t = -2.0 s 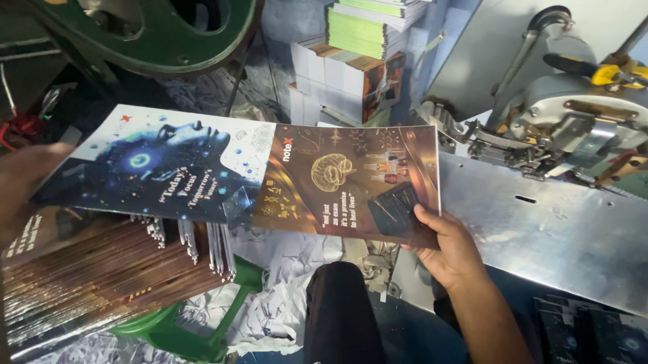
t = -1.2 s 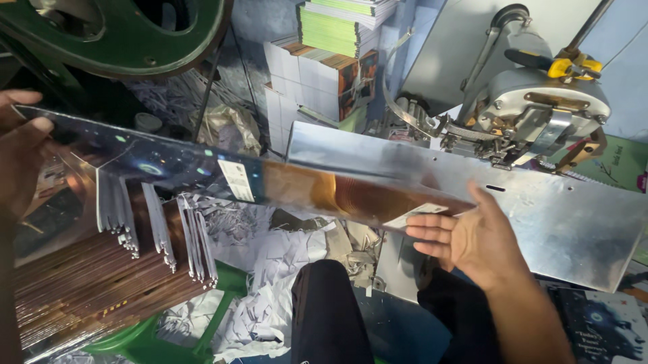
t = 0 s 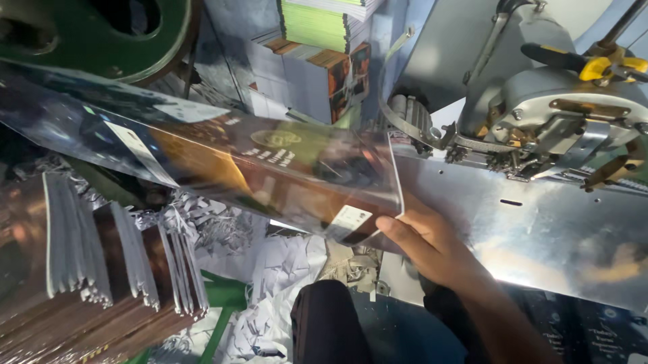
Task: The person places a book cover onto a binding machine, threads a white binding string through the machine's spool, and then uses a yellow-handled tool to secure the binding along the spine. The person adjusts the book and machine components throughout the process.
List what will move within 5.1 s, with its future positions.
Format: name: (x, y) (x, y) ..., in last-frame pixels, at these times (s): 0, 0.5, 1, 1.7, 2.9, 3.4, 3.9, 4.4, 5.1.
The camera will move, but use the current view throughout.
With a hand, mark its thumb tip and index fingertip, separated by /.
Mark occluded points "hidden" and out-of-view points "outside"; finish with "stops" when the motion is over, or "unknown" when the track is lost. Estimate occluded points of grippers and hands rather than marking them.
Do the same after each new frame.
long blue and brown notebook: (197, 152) (245, 152) (290, 178) (341, 198) (392, 203) (398, 205) (408, 206) (424, 208) (451, 214)
left hand: (36, 101)/(28, 73) (76, 65)/(74, 42) (167, 111)/(166, 95) (224, 133)/(222, 117) (265, 138)/(271, 124) (268, 138)/(273, 125) (276, 142)/(282, 127) (291, 142)/(293, 125) (321, 149)/(321, 130)
right hand: (389, 226)/(374, 217) (408, 185)/(394, 190) (442, 181)/(441, 189) (499, 191)/(509, 210) (558, 203)/(569, 177) (565, 205)/(576, 176) (575, 206)/(584, 177) (594, 208)/(607, 181) (625, 213)/(635, 184)

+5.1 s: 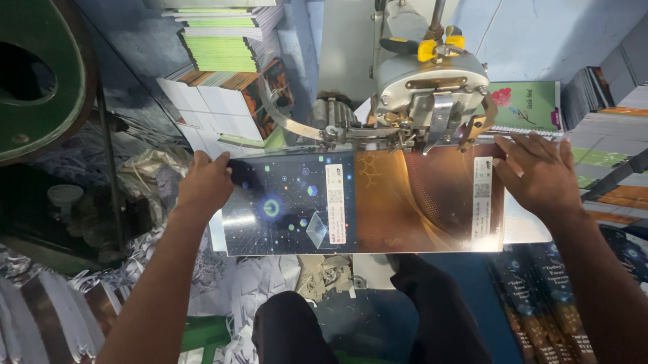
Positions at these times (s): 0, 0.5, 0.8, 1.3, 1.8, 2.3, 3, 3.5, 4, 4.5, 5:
long blue and brown notebook: (358, 202) (372, 201) (388, 202) (397, 201) (405, 201) (426, 200) (439, 199) (447, 199) (477, 199) (497, 198) (506, 199)
left hand: (230, 172)/(227, 154) (243, 171)/(241, 152) (256, 171)/(254, 152) (263, 171)/(262, 150) (266, 174)/(261, 165) (287, 178)/(289, 165) (299, 180)/(302, 165) (307, 177)/(311, 164) (338, 178)/(342, 163) (357, 177)/(363, 164) (363, 177)/(370, 163)
right hand: (498, 165)/(503, 138) (512, 166)/(516, 138) (530, 163)/(535, 137) (543, 162)/(549, 135) (503, 155)/(513, 141) (447, 168)/(454, 138) (460, 168)/(469, 143) (435, 161)/(451, 140) (438, 171)/(450, 141) (458, 170)/(471, 142) (451, 169)/(470, 138)

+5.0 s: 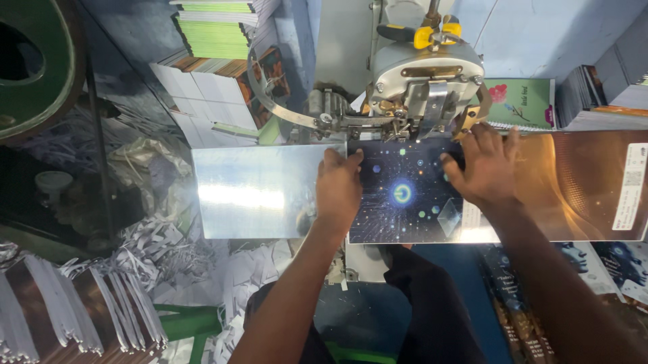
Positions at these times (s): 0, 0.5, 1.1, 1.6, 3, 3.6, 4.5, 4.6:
long blue and brown notebook: (496, 190) (508, 189) (512, 186) (513, 187) (455, 190) (449, 194) (446, 199) (446, 199)
left hand: (355, 168)/(362, 154) (366, 167)/(373, 152) (365, 168)/(373, 152) (367, 168)/(372, 152) (312, 173)/(317, 156) (306, 176)/(311, 158) stops
right hand: (443, 161)/(462, 130) (434, 165)/(451, 130) (466, 172)/(503, 125) (489, 172)/(535, 124) (479, 162)/(500, 128) (473, 164)/(494, 131) stops

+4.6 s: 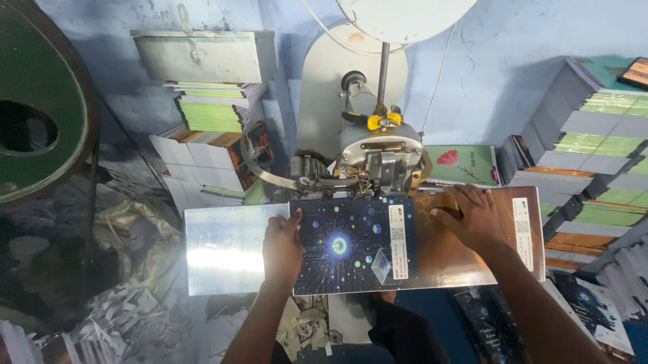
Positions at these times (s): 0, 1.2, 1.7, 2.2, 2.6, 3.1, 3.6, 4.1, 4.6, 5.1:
white round wire spool: (405, 10) (405, 10) (405, 10) (405, 10) outside outside outside stops
left hand: (295, 229)/(300, 213) (293, 234)/(296, 214) (306, 208)/(306, 202) (319, 96)/(313, 73) (308, 31)/(303, 24) (302, 31)/(300, 30) (297, 32)/(297, 29) (289, 26)/(290, 23) (284, 25)/(285, 22) (277, 20)/(278, 17)
right hand: (436, 215)/(448, 187) (433, 215)/(446, 187) (449, 170)/(449, 166) (451, 57)/(439, 57) (430, 25)/(426, 38) (459, 13)/(459, 12) (451, 10)/(449, 17) (458, 13)/(447, 23) (433, 35)/(430, 49) (440, 35)/(431, 43)

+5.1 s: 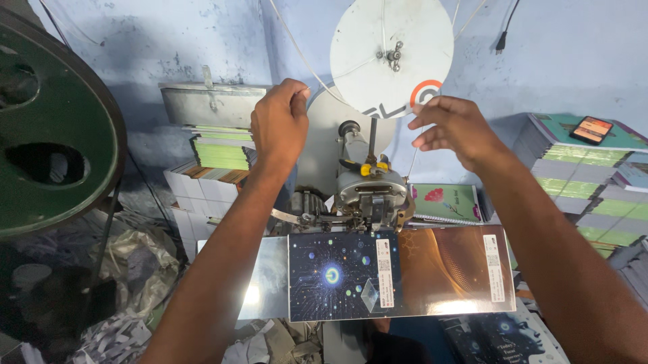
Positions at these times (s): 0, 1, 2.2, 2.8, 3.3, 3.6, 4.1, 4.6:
left hand: (301, 93)/(302, 90) (294, 90)/(295, 87) (287, 87)/(289, 86) (277, 81)/(277, 79) (270, 80)/(273, 77) (270, 78)/(274, 75) (286, 67)/(284, 70) (311, 94)/(308, 89)
right hand: (428, 106)/(421, 111) (450, 96)/(443, 99) (442, 96)/(439, 102) (437, 98)/(433, 107) (456, 61)/(448, 73) (457, 20)/(456, 38) (456, 9)/(463, 28) (459, 52)/(451, 74)

